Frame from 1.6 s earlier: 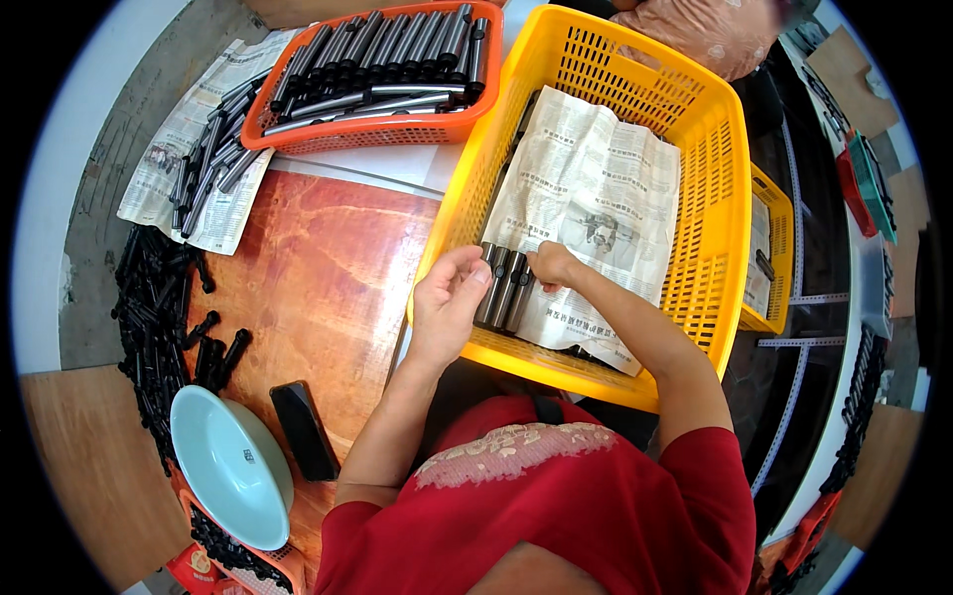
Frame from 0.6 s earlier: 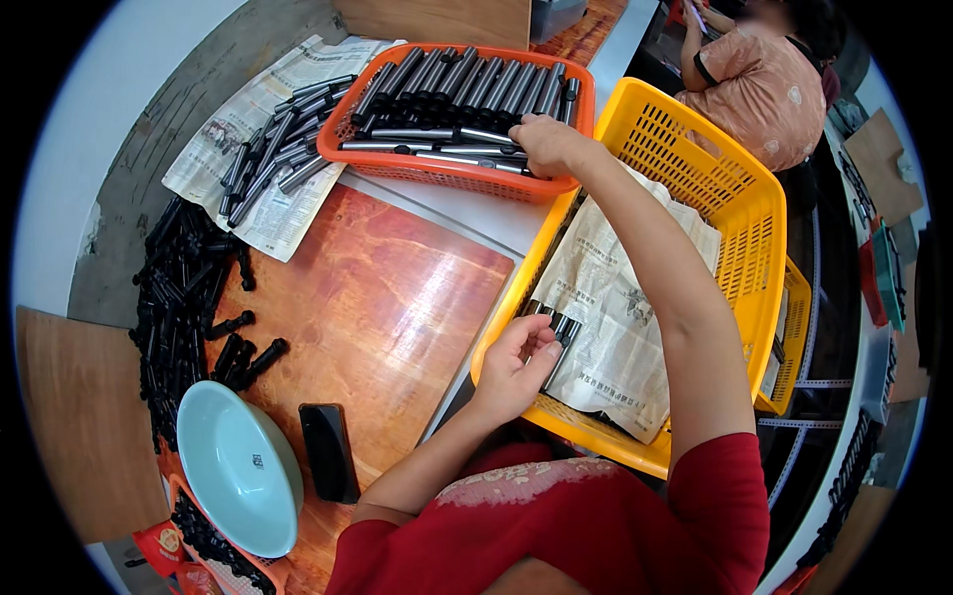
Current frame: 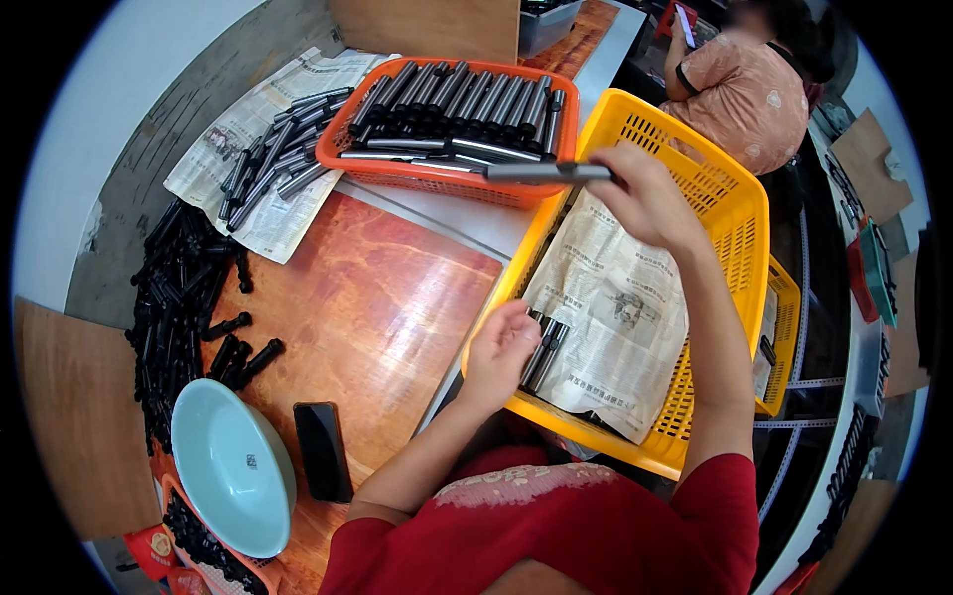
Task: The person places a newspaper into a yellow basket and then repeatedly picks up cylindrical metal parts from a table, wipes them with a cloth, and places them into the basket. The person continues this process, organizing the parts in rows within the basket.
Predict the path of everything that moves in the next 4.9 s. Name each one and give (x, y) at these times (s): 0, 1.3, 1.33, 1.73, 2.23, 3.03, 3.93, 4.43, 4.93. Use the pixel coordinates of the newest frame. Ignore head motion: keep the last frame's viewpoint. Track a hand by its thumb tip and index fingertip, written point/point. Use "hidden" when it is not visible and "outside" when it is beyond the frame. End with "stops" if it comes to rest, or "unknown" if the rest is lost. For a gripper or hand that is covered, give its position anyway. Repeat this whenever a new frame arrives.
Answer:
gray metal cylinder with black cap: (551, 174) (592, 365) (594, 362) (606, 335) (561, 365) stops
gray metal cylinder with black cap: hidden hidden hidden hidden hidden (498, 154) (523, 176) (579, 348) (576, 357)
left hand: (524, 328)/(523, 304) (573, 379)/(569, 368) (575, 376)/(568, 366) (540, 342)/(537, 320) (533, 346)/(532, 321) (545, 353)/(541, 327) (519, 335)/(504, 301) (535, 354)/(543, 347) (556, 368)/(553, 362)
right hand: (595, 190)/(593, 174) (643, 304)/(633, 326) (643, 303)/(631, 326) (615, 290)/(612, 298) (561, 333)/(570, 342) (565, 174)/(567, 166) (574, 183)/(571, 183) (628, 327)/(633, 328) (634, 310)/(627, 347)

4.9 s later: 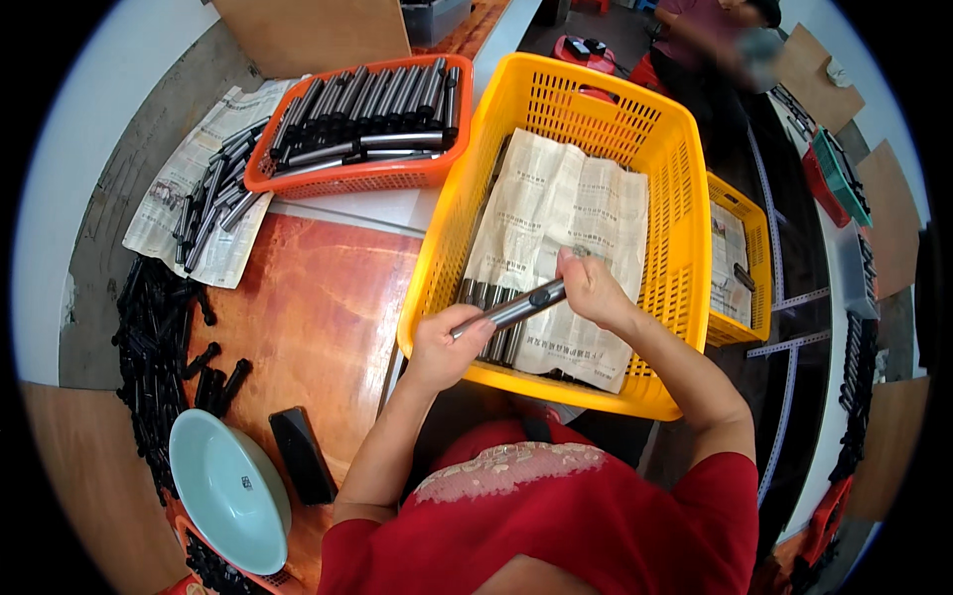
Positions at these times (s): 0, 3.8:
gray metal cylinder with black cap: (511, 311) (515, 335)
left hand: (489, 324)/(487, 321) (267, 282)/(243, 275)

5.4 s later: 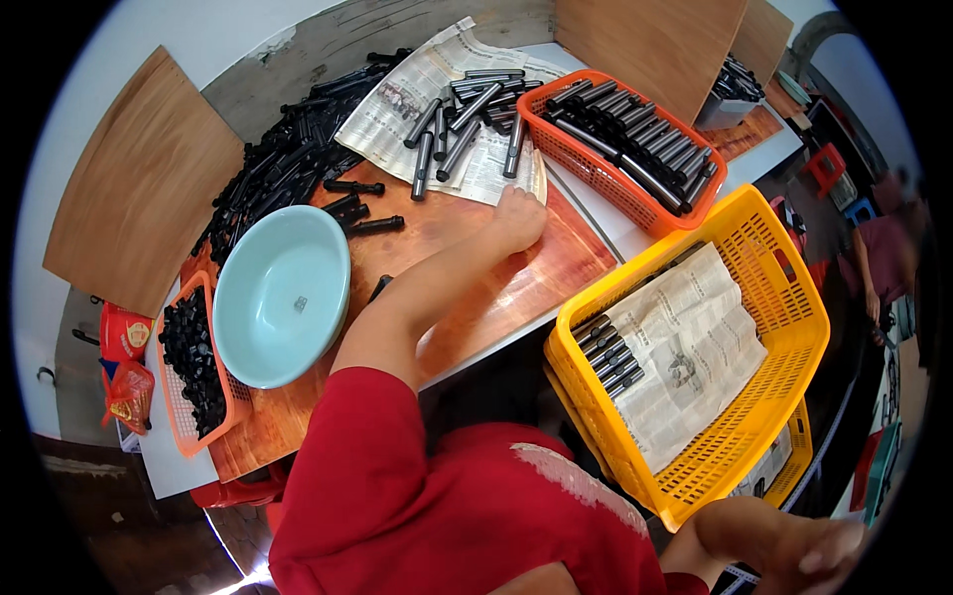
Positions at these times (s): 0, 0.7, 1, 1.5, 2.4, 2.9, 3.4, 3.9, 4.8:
newspaper sheet with color pictures: (451, 122) (458, 117) (452, 120) (452, 132) (451, 195) (458, 212) stops
gray metal cylinder with black cap: (421, 165) (421, 165) (421, 165) (421, 165) (421, 165) (488, 284) (507, 303) (554, 390) (708, 357)
left hand: (532, 221)/(529, 217) (395, 162)/(387, 163) (406, 165)/(408, 176) (421, 201)/(428, 216) (458, 286)/(474, 303) (469, 312)/(490, 325) (476, 300)/(492, 304) (515, 364)/(529, 383) (608, 362)/(614, 337)

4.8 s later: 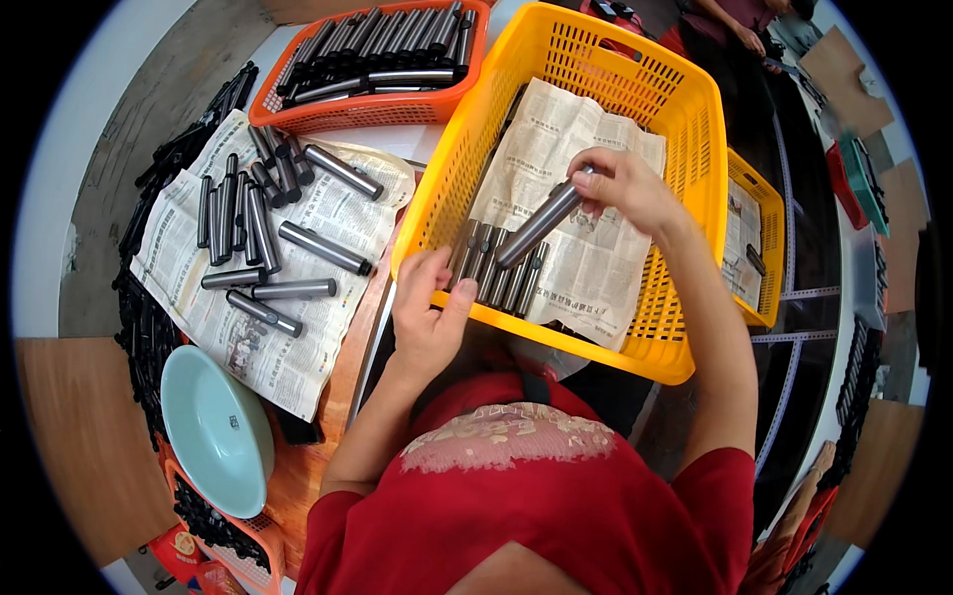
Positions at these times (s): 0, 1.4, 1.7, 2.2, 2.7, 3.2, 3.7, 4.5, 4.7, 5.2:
gray metal cylinder with black cap: (542, 222) (549, 277) stops
gray metal cylinder with black cap: (264, 314) (261, 308) (273, 323) (380, 307) (452, 328) (497, 348) (509, 307) (576, 280) (559, 292) (564, 285)
gray metal cylinder with black cap: (293, 290) (293, 290) (293, 290) (293, 290) (293, 290) (293, 290) (293, 290) (293, 290) (293, 290) (301, 308)
left hand: (467, 286)/(454, 258) (293, 312)/(255, 312) (277, 332)/(278, 320) (397, 316)/(404, 286) (389, 304)/(408, 294) (462, 328)/(466, 342) (463, 312)/(466, 320) (299, 312)/(290, 294) (286, 329)/(281, 296) (294, 323)/(294, 295)
right hand: (575, 184)/(571, 184) (556, 247)/(561, 239) (536, 208)/(543, 197) (426, 361)/(440, 323) (494, 364)/(526, 328) (550, 322)/(571, 324) (555, 254)/(558, 280) (579, 246)/(587, 251) (566, 262)/(567, 264) (573, 252)/(580, 247)

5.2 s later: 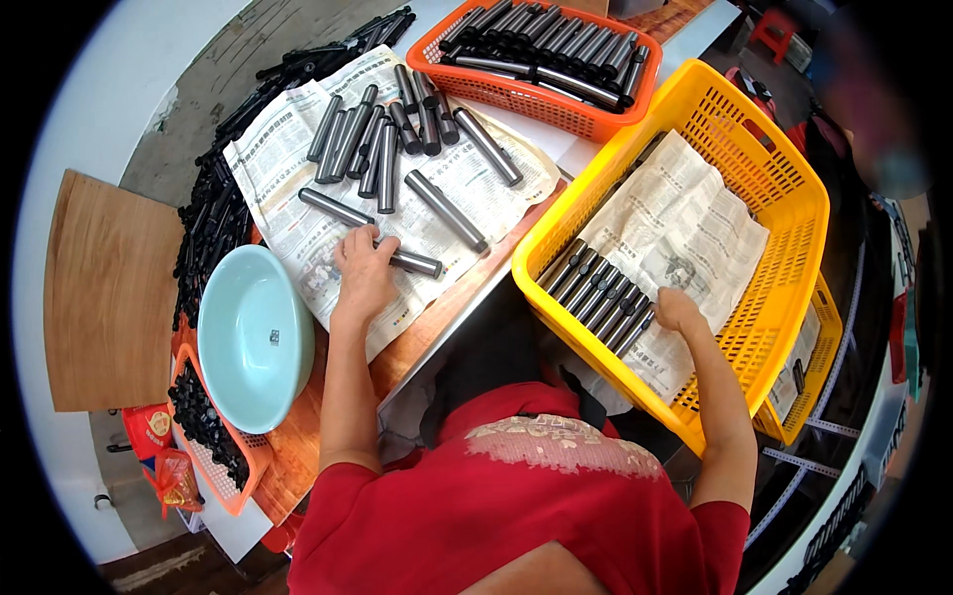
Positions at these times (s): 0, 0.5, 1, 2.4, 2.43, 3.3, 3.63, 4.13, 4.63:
gray metal cylinder with black cap: (399, 257) (547, 340) (576, 363) (676, 327) (672, 331) (647, 338) stops
gray metal cylinder with black cap: (337, 208) (337, 208) (337, 208) (337, 208) (337, 208) (339, 213) (336, 210) (440, 264) (530, 308)
left hand: (382, 268)/(393, 242) (521, 358)/(532, 320) (544, 375)/(564, 351) (551, 319)/(562, 288) (552, 320)/(563, 289) (361, 222)/(329, 214) (362, 217)/(323, 217) (468, 289)/(469, 251) (545, 324)/(557, 290)
right hand: (655, 305)/(662, 302) (576, 345)/(602, 331) (615, 350)/(639, 358) (684, 285)/(689, 295) (681, 291)/(686, 302) (657, 311)/(669, 309) (661, 270)/(682, 285) (587, 329)/(603, 291) (574, 348)/(601, 328)

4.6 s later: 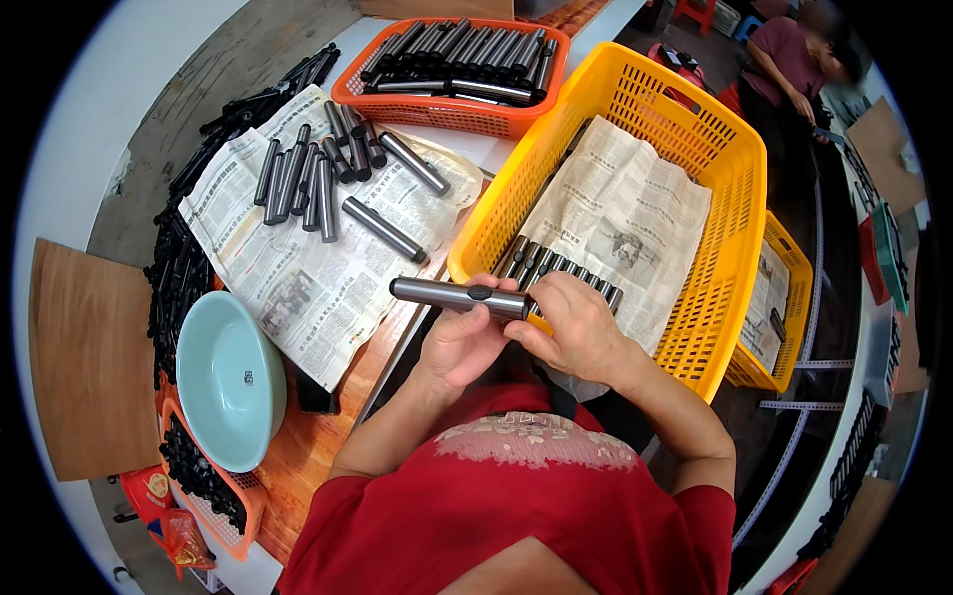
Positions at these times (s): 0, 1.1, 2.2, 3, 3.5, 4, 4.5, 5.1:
gray metal cylinder with black cap: (462, 297) (521, 315) (537, 359) (601, 261) (623, 310) (613, 336) (617, 328) (622, 332)
gray metal cylinder with black cap: (384, 231) (384, 231) (384, 231) (384, 231) (384, 231) (384, 231) (383, 227) (540, 285)
left hand: (482, 311)/(487, 277) (457, 333)/(489, 311) (500, 363)/(521, 364) (587, 256)/(607, 276) (550, 307)/(549, 286) (529, 294)/(530, 274) (416, 240)/(363, 213) (489, 292)/(516, 274)
right hand: (514, 329)/(536, 305) (559, 335)/(563, 290) (580, 336)/(594, 343) (603, 206)/(604, 232) (624, 253)/(634, 268) (619, 309)/(625, 309) (621, 281)/(632, 280) (611, 240)/(603, 245)

